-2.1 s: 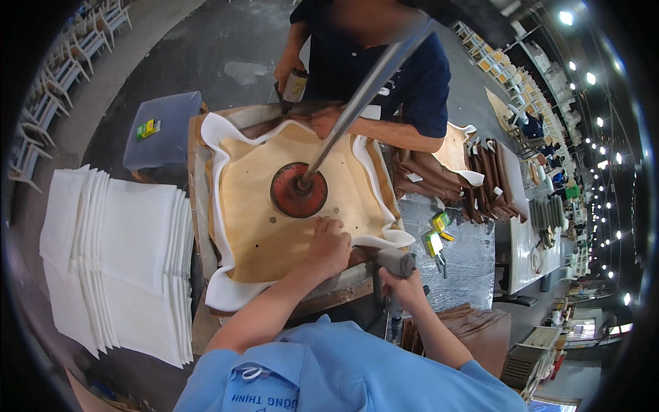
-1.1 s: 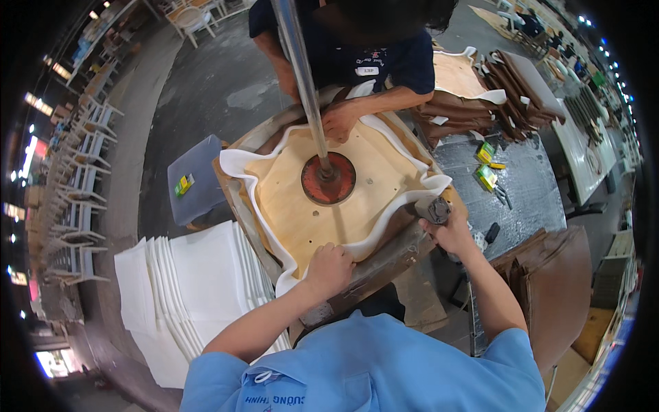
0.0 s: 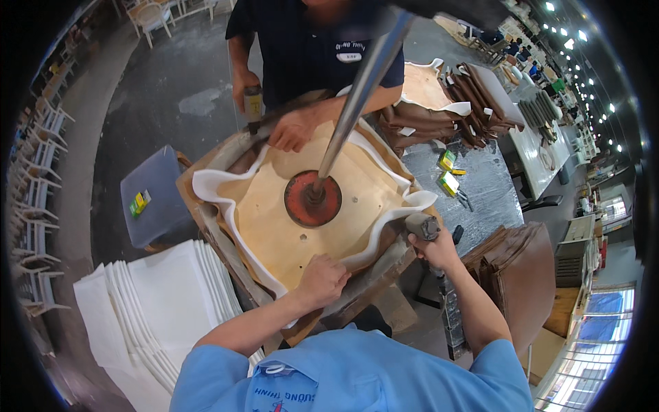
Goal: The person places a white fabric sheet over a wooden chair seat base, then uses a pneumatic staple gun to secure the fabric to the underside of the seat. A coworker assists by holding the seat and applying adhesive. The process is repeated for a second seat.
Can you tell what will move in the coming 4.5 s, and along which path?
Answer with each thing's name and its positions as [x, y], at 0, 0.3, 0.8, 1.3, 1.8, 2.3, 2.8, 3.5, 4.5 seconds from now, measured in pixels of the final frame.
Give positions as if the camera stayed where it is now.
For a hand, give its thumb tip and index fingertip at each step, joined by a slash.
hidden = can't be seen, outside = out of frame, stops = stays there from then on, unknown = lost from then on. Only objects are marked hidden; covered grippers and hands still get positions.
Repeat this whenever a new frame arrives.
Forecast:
grey pneumatic staple gun: [421, 227] [405, 269] [378, 263] [374, 259] [372, 260] [410, 269] [417, 226] [408, 214] [408, 216]
left hand: [348, 277]/[341, 278] [346, 267]/[338, 269] [348, 264]/[341, 266] [349, 266]/[344, 266] [349, 266]/[345, 266] [351, 257]/[345, 251] [386, 235]/[374, 231] stops
right hand: [409, 238]/[413, 226] [392, 281]/[393, 260] [366, 278]/[369, 269] [362, 273]/[364, 262] [358, 274]/[362, 258] [393, 281]/[397, 264] [409, 238]/[408, 234] [403, 231]/[403, 226] [401, 233]/[403, 228]

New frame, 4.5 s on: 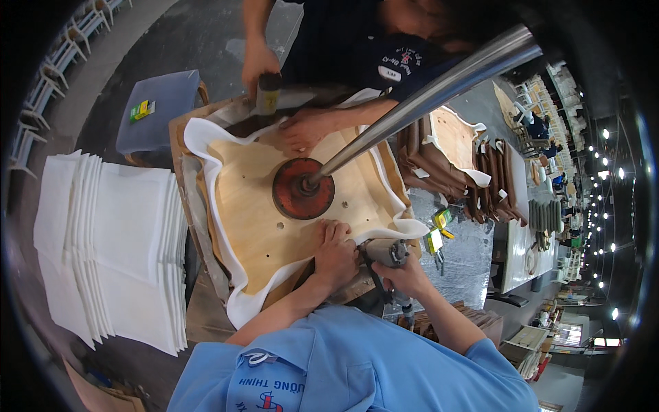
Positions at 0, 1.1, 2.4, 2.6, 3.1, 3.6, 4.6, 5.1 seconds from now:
grey pneumatic staple gun: [386, 252] [379, 254] [378, 255] [381, 262] [374, 259] [373, 259] stops
left hand: [357, 255]/[351, 252] [350, 258]/[347, 254] [339, 265]/[333, 256] [341, 264]/[334, 258] [342, 255]/[335, 253] stops
right hand: [372, 265]/[376, 261] [364, 267]/[369, 261] [363, 270]/[367, 264] [365, 275]/[369, 269] [360, 273]/[364, 269] [357, 273]/[360, 267] [353, 272]/[357, 263] [352, 273]/[356, 263]

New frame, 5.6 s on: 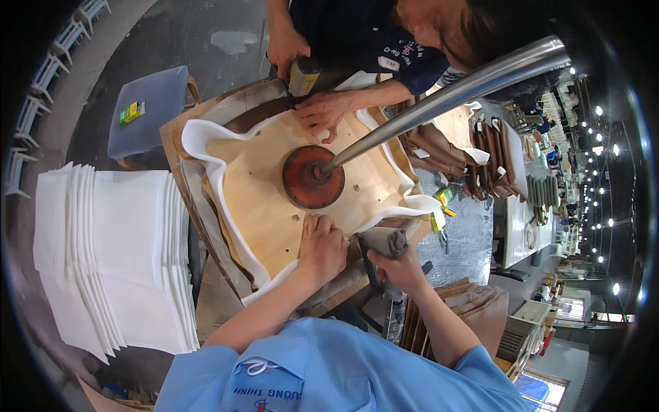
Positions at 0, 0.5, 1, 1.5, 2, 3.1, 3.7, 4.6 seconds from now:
grey pneumatic staple gun: [384, 242] [382, 251] [376, 247] [377, 255] [373, 252] [370, 262] [370, 287] [406, 319]
wooden chair seat with white padding and brown cover: [309, 188] [310, 190] [310, 191] [310, 192] [310, 194] [309, 197] [310, 200] [315, 211]
left hand: [346, 243]/[340, 243] [347, 242]/[343, 243] [343, 247]/[340, 242] [342, 245]/[338, 244] [338, 248]/[337, 245] [332, 243]/[336, 241] [246, 256]/[250, 245] [292, 287]/[293, 278]
right hand: [369, 254]/[373, 248] [366, 262]/[368, 249] [362, 260]/[366, 250] [361, 268]/[365, 255] [358, 265]/[364, 255] [354, 274]/[358, 262] [356, 295]/[368, 272] [388, 323]/[404, 300]

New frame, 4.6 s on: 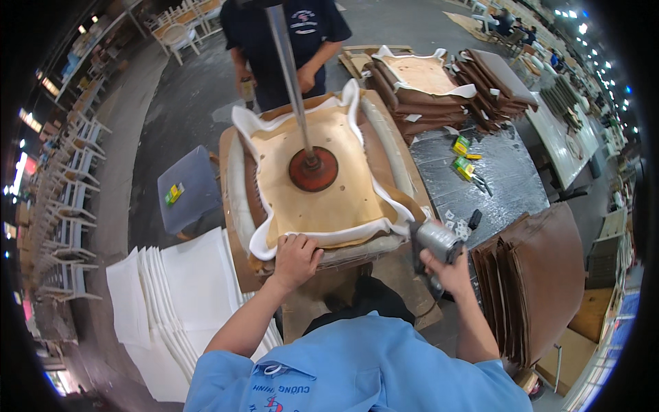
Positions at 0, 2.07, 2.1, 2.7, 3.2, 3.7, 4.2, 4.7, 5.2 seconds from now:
grey pneumatic staple gun: [437, 243] [410, 188] [409, 188] [397, 175] [395, 172] [404, 182] [401, 173] [404, 178] [368, 196]
wooden chair seat with white padding and brown cover: [312, 181] [312, 171] [312, 171] [313, 169] [316, 169] [312, 168] [308, 165] [312, 166] [316, 169]
left hand: [321, 254]/[318, 244] [379, 192]/[376, 195] [379, 192]/[376, 196] [378, 190]/[375, 192] [380, 189]/[376, 191] [372, 182]/[369, 181] [350, 229]/[342, 225] [351, 216]/[346, 217] [352, 218]/[349, 217]
right hand: [417, 252]/[427, 225] [399, 200]/[401, 193] [399, 200]/[401, 195] [390, 187]/[393, 182] [387, 187]/[392, 183] [393, 193]/[396, 188] [389, 185]/[397, 185] [390, 192]/[396, 188] [357, 209]/[365, 212]

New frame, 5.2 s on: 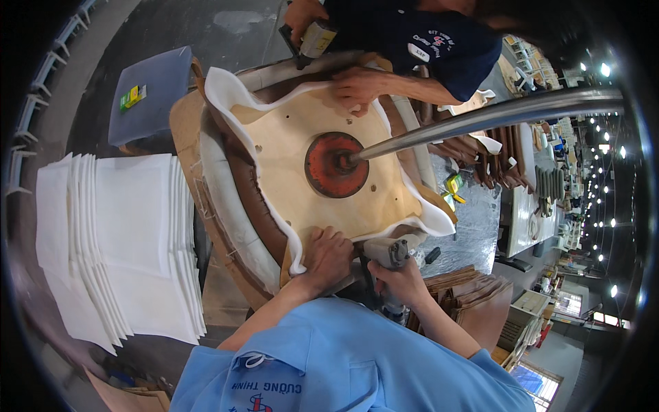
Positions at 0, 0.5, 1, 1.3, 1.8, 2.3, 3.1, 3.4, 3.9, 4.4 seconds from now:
grey pneumatic staple gun: [385, 252] [383, 249] [383, 247] [425, 266] [419, 241] [416, 231] stops
left hand: [350, 252]/[348, 251] [354, 253]/[351, 251] [351, 250]/[349, 244] [383, 244]/[380, 233] [385, 237]/[381, 231] [388, 234]/[383, 229] stops
right hand: [370, 263]/[373, 263] [368, 258]/[373, 261] [368, 265]/[372, 262] [409, 272]/[410, 267] [406, 252]/[408, 252] [404, 241]/[408, 245] [404, 242]/[406, 239] stops

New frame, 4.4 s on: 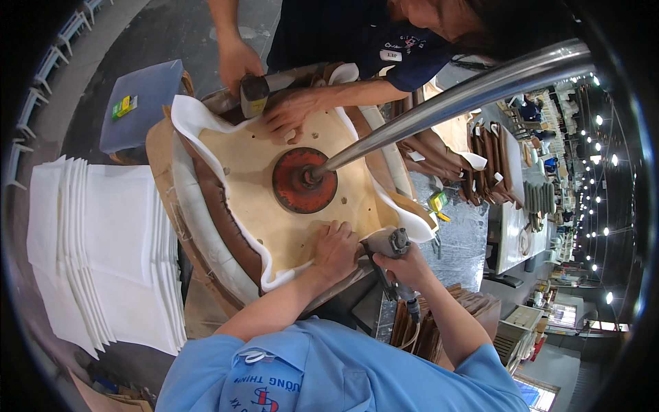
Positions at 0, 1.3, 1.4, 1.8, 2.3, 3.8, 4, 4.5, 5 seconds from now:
grey pneumatic staple gun: [387, 243] [387, 250] [386, 250] [383, 246] [379, 247] [369, 250] [372, 250] [365, 253] [360, 261]
left hand: [359, 247]/[354, 244] [356, 250]/[352, 247] [356, 250]/[352, 247] [350, 253]/[347, 248] [350, 251]/[347, 246] [339, 253]/[336, 249] [334, 255]/[330, 249] [334, 254]/[330, 250] [327, 256]/[323, 244]
right hand: [374, 257]/[378, 251] [373, 262]/[378, 257] [372, 262]/[377, 257] [370, 261]/[375, 254] [365, 261]/[370, 257] [355, 262]/[361, 264] [355, 262]/[362, 265] [349, 266]/[356, 268] [343, 273]/[351, 276]

